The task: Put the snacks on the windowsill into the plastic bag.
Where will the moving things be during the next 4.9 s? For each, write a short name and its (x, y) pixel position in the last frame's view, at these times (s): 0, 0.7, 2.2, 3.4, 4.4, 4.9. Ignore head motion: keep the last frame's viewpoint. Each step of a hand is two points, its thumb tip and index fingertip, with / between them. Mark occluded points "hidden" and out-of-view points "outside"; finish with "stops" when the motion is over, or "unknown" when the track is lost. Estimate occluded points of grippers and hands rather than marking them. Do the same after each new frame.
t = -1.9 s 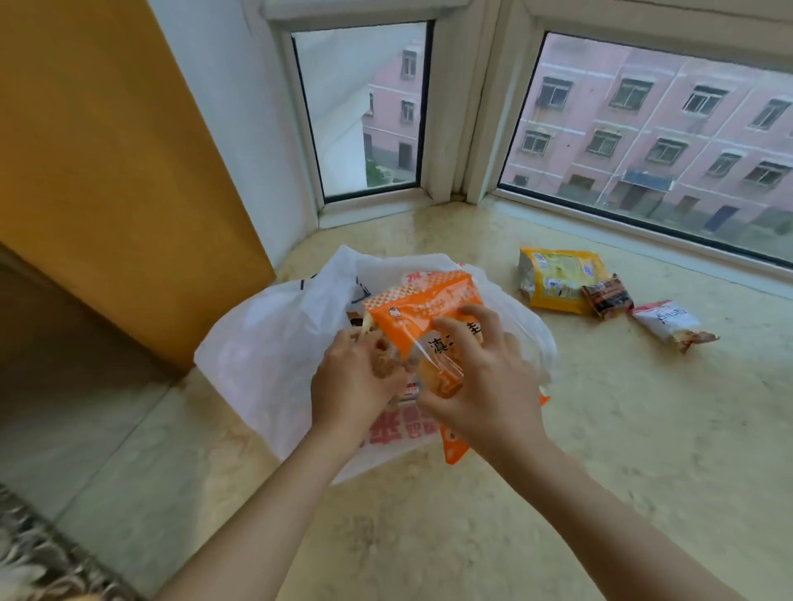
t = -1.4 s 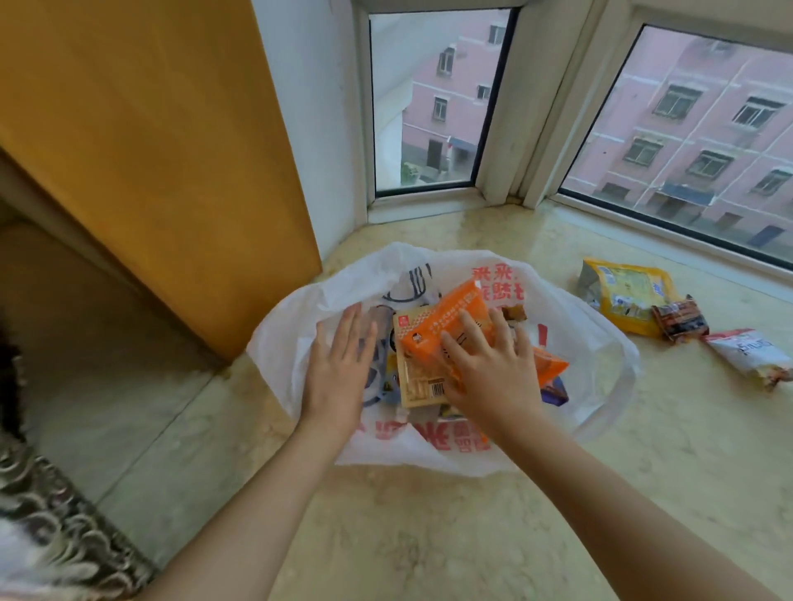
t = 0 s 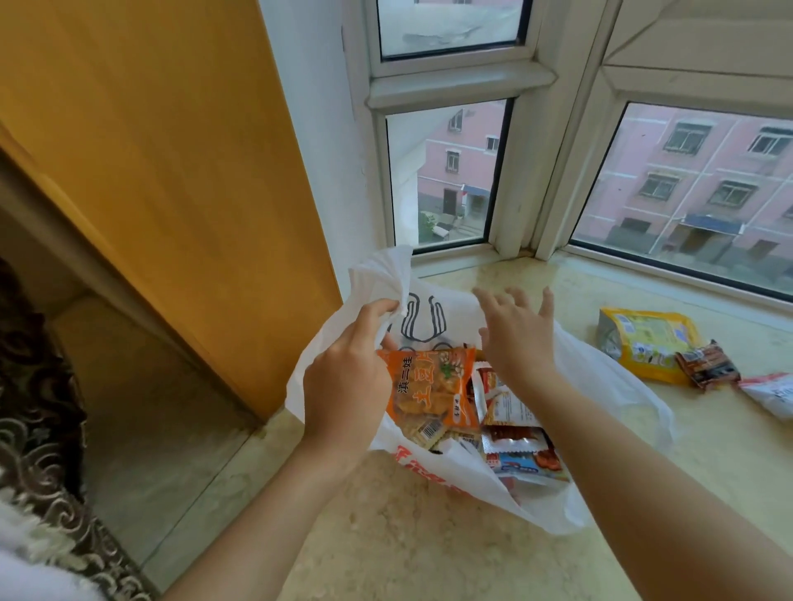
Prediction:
white plastic bag: (458, 397) (463, 405) (452, 412) stops
left hand: (359, 349)/(393, 306) (445, 524)/(448, 482) (408, 400)/(435, 328) outside (754, 404)/(744, 354) (697, 406)/(710, 372)
right hand: (488, 325)/(480, 284) (503, 320)/(483, 313) (565, 393)/(516, 343) outside outside (791, 440)/(778, 404)

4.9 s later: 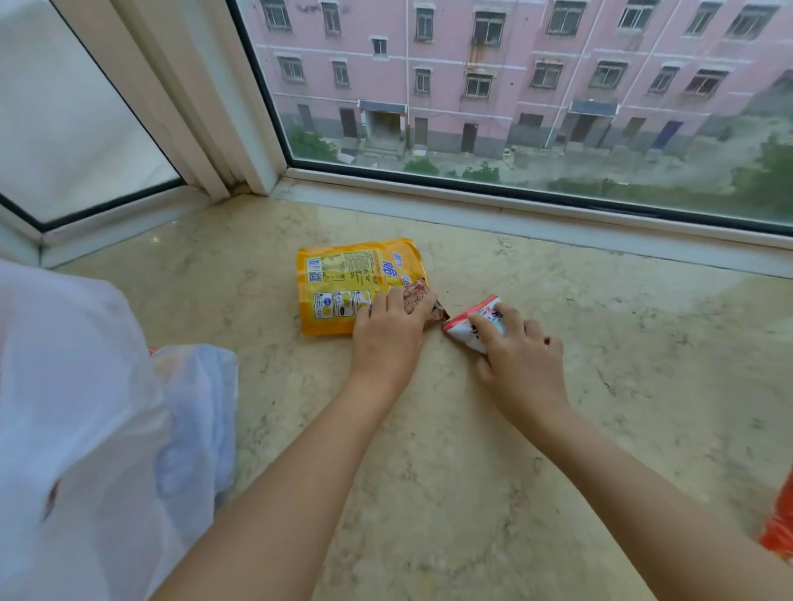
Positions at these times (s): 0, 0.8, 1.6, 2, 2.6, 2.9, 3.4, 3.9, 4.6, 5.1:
small dark brown snack packet: (420, 304) hidden hidden outside outside outside hidden hidden hidden hidden
small white and red snack packet: (477, 325) outside outside outside (35, 558) (68, 570) (68, 570) hidden hidden hidden
yellow snack pouch: (357, 285) (357, 285) (357, 285) (357, 285) (357, 285) (357, 285) (357, 285) (373, 288) (486, 422) (542, 550)

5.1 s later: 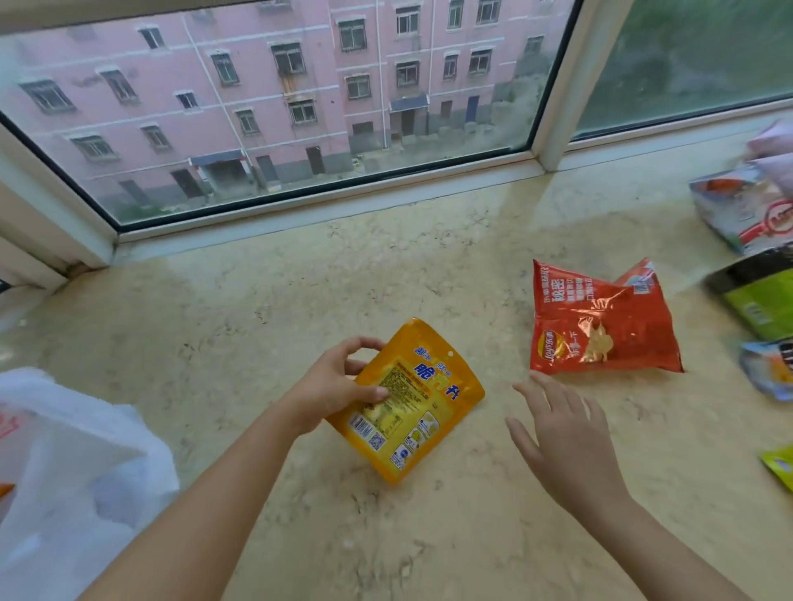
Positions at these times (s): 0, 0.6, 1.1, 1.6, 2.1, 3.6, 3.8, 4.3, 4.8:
yellow snack pouch: (406, 399) (481, 461) (485, 454) (483, 412) (411, 449) outside outside outside outside
red chip bag: (602, 322) (602, 322) (577, 308) (580, 309) (540, 346) outside outside outside outside
left hand: (388, 396)/(389, 352) (488, 486)/(458, 434) (491, 474)/(461, 419) (489, 438)/(448, 383) (410, 515)/(356, 423) outside outside outside unknown
right hand: (515, 419)/(522, 397) (609, 421)/(603, 393) (597, 366)/(572, 279) (580, 350)/(554, 288) (586, 406)/(545, 330) outside outside outside unknown

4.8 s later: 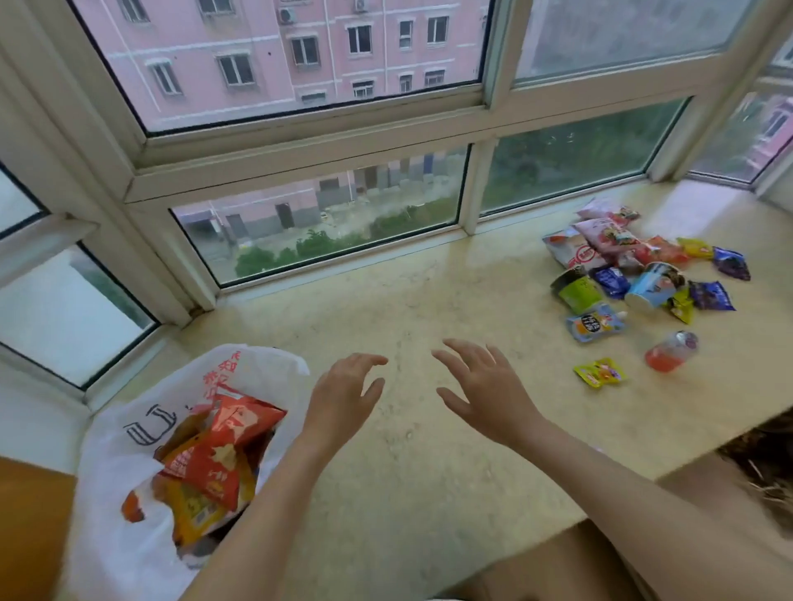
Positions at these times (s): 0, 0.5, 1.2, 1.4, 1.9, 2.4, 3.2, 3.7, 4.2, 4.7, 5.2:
small yellow-green snack packet: (600, 372) (600, 372) (600, 372) (600, 372) (600, 372) (603, 371) (588, 368) (535, 371) (418, 410) (287, 450) (194, 439)
blue spouted drink pouch: (595, 323) (595, 323) (595, 323) (595, 323) (595, 323) (590, 324) (587, 328) (571, 324) (472, 339) (356, 389) (251, 416)
left hand: (381, 378)/(385, 359) (587, 416)/(570, 373) (647, 388)/(642, 345) (642, 368)/(636, 331) (605, 384)/(597, 358) (603, 373)/(589, 349) (579, 362)/(578, 351) (527, 363)/(522, 350) (409, 402)/(400, 388) (271, 444)/(253, 442) (175, 440)/(154, 442)
right hand: (441, 391)/(439, 357) (687, 435)/(680, 402) (735, 395)/(729, 385) (713, 369)/(710, 362) (621, 345)/(623, 331) (597, 326)/(604, 324) (600, 328)/(602, 323) (592, 318)/(591, 306) (491, 333)/(487, 317) (368, 376)/(360, 358) (252, 404)/(248, 393)

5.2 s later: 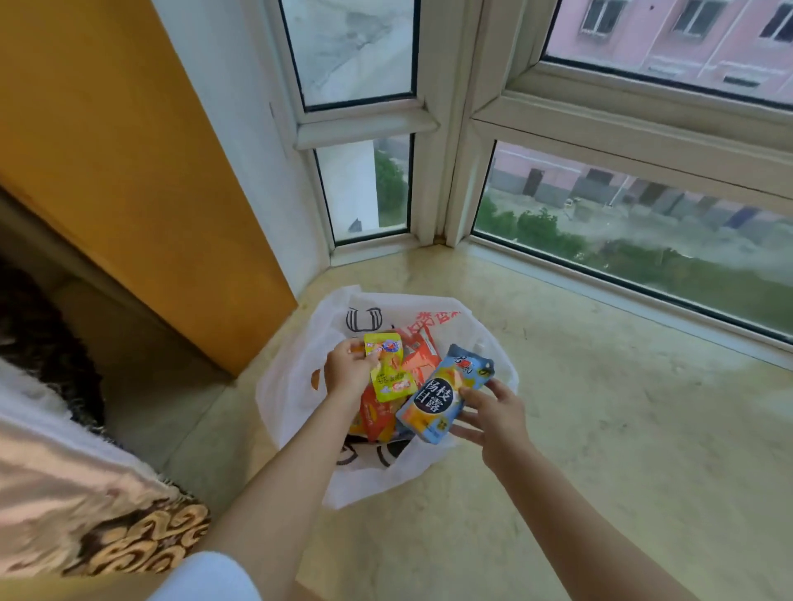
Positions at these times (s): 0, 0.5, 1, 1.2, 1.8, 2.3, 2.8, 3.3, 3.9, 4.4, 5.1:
blue spouted drink pouch: (445, 393) (399, 412) (398, 463) stops
left hand: (378, 354)/(364, 341) (381, 373)/(387, 356) (389, 357)/(396, 348) (415, 366)/(420, 355) (557, 487)/(575, 451) outside outside outside outside outside outside
right hand: (461, 392)/(463, 377) (413, 404)/(410, 382) (419, 389)/(415, 378) (450, 388)/(452, 368) (666, 546)/(681, 510) outside outside outside outside outside outside

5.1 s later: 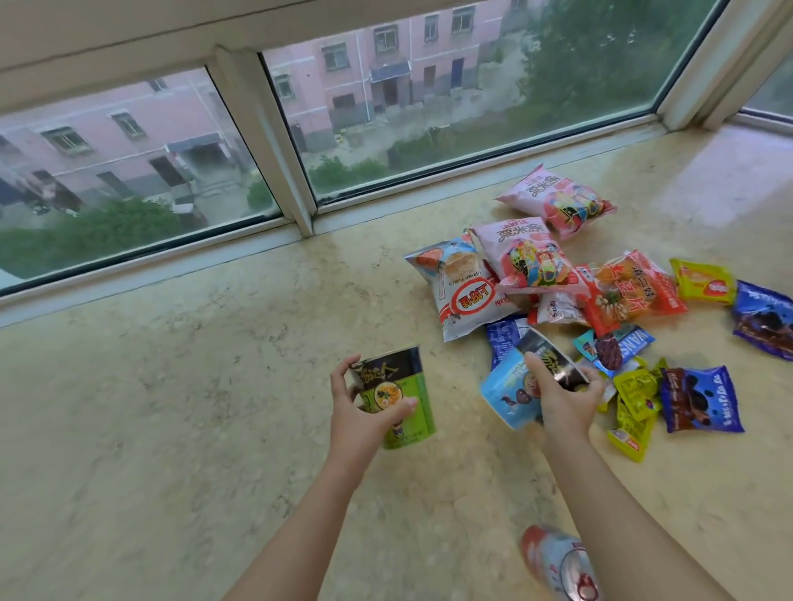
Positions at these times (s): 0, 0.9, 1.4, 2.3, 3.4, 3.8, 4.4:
green instant noodle cup: (394, 398) outside hidden hidden outside outside outside
blue instant noodle cup: (530, 379) outside hidden hidden outside outside outside
left hand: (415, 405)/(366, 358) outside unknown
right hand: (526, 352)/(569, 360) outside unknown

